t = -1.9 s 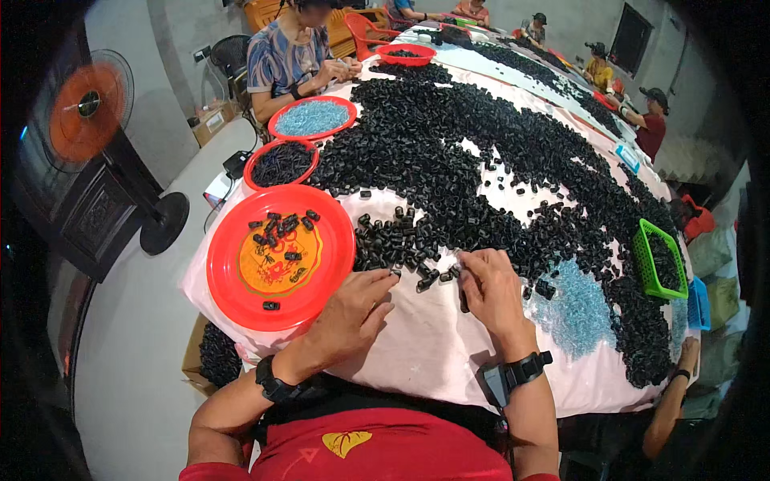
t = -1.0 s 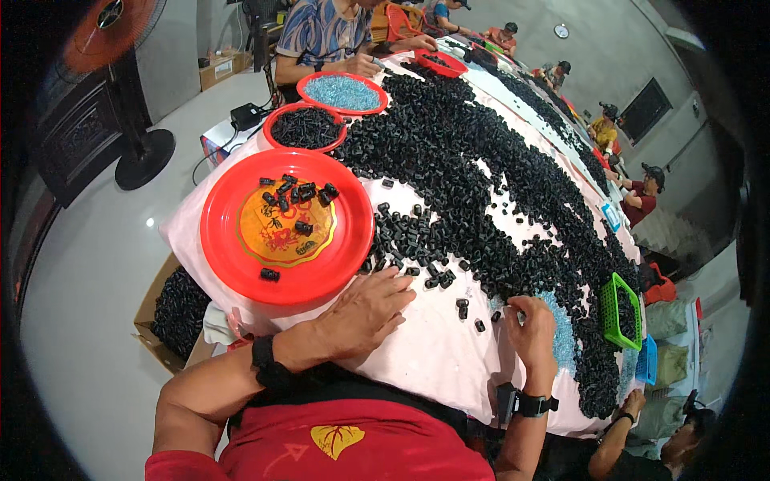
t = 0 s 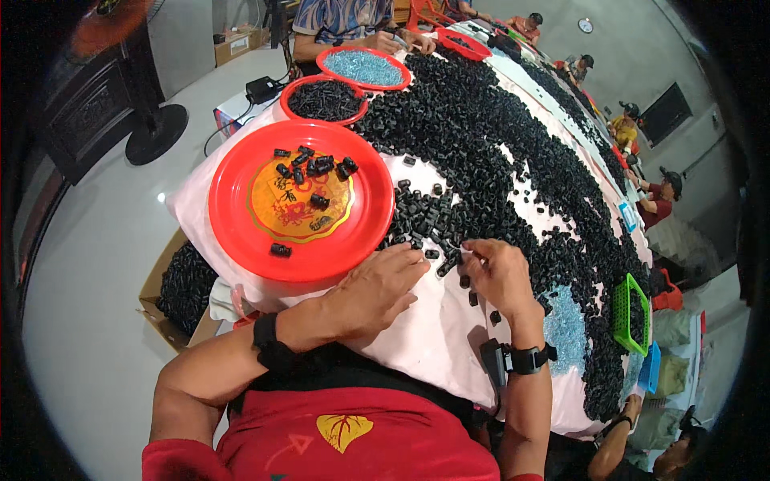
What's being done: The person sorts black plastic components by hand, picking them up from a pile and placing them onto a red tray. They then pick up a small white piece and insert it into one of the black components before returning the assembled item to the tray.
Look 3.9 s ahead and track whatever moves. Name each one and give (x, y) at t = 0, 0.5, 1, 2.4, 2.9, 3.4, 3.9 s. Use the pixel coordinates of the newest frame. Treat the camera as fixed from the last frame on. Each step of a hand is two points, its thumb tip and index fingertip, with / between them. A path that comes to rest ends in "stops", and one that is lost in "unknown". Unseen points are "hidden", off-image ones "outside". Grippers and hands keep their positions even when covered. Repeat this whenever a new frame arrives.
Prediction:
small black plastic component: (432, 254) hidden hidden (426, 290) (430, 285) (433, 283) (427, 279)
left hand: (410, 299)/(425, 265) (410, 299)/(426, 271) (408, 296)/(422, 258) (418, 299)/(428, 288) (426, 294)/(434, 282) (430, 291)/(438, 280) (427, 285)/(431, 281)
right hand: (469, 258)/(469, 248) (480, 288)/(482, 278) (464, 256)/(464, 241) (478, 284)/(479, 273) (448, 281)/(445, 269) (442, 282)/(440, 269) (472, 267)/(468, 253)

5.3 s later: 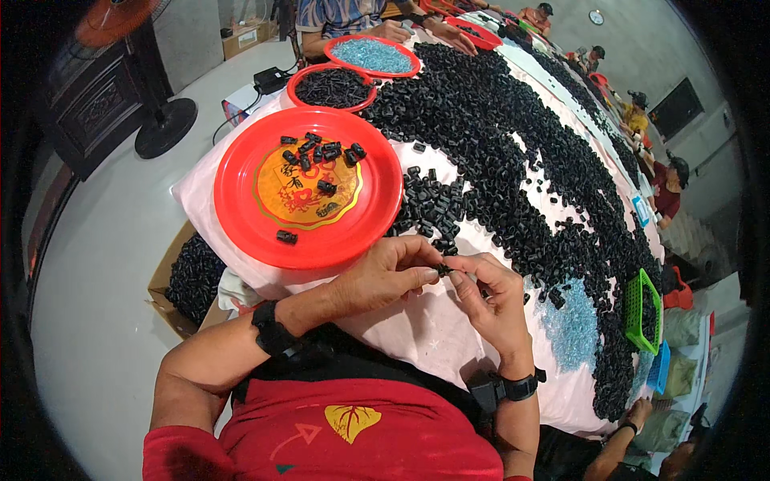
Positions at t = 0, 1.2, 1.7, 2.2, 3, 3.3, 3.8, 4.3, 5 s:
small black plastic component: (442, 271) (434, 283) (430, 280) (425, 278) (431, 269) (434, 274) (439, 269) stops
left hand: (435, 276)/(443, 266) (428, 290)/(425, 286) (424, 285)/(422, 278) (421, 277)/(424, 275) (427, 264)/(436, 272) (427, 269)/(438, 281) (431, 265)/(441, 276) (430, 271)/(441, 285) (434, 272)/(445, 278)
right hand: (452, 275)/(447, 261) (444, 290)/(439, 280) (441, 286)/(438, 280) (425, 296)/(430, 267) (424, 286)/(434, 251) (427, 288)/(435, 253) (429, 283)/(438, 247) (434, 289)/(439, 258) (438, 285)/(440, 257)

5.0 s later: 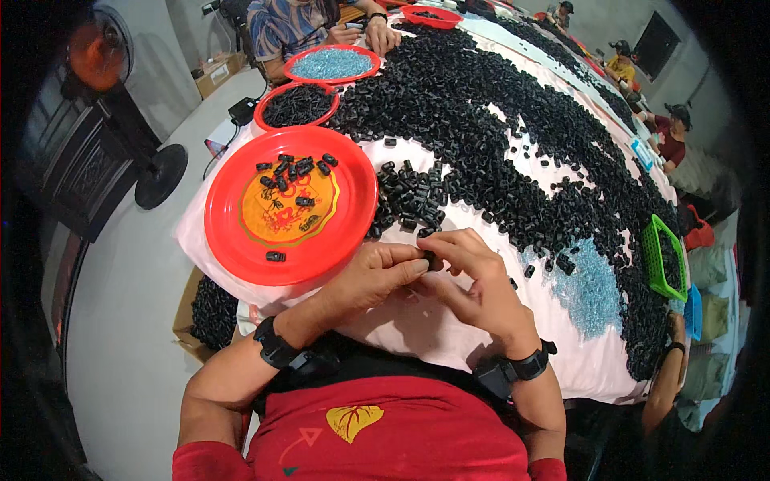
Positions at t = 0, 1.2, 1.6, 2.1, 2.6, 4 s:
left hand: (424, 262)/(440, 266) (426, 266)/(435, 250) (428, 269)/(435, 255) (425, 275)/(432, 265) (423, 273)/(427, 265) (425, 254)/(435, 258)
right hand: (430, 275)/(426, 246) (447, 266)/(439, 250) (445, 268)/(437, 255) (444, 275)/(441, 266) (439, 273)/(436, 263) (426, 278)/(430, 240)

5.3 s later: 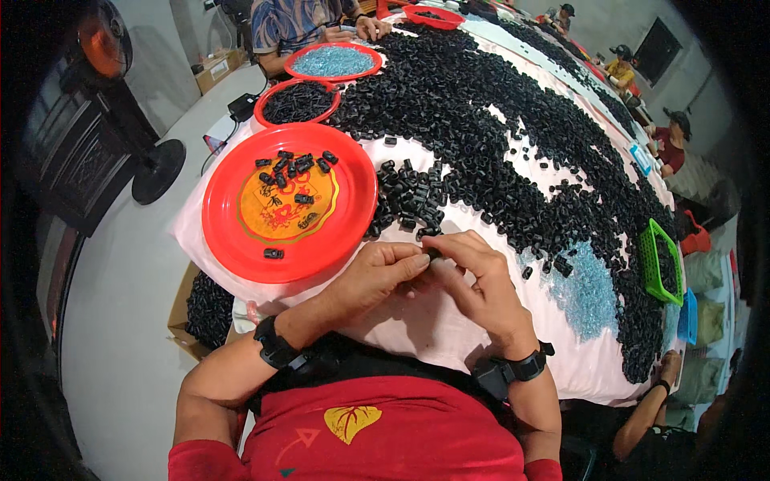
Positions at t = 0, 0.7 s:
left hand: (424, 257)/(437, 269) (424, 256)/(431, 253)
right hand: (436, 268)/(431, 242) (461, 254)/(452, 235)

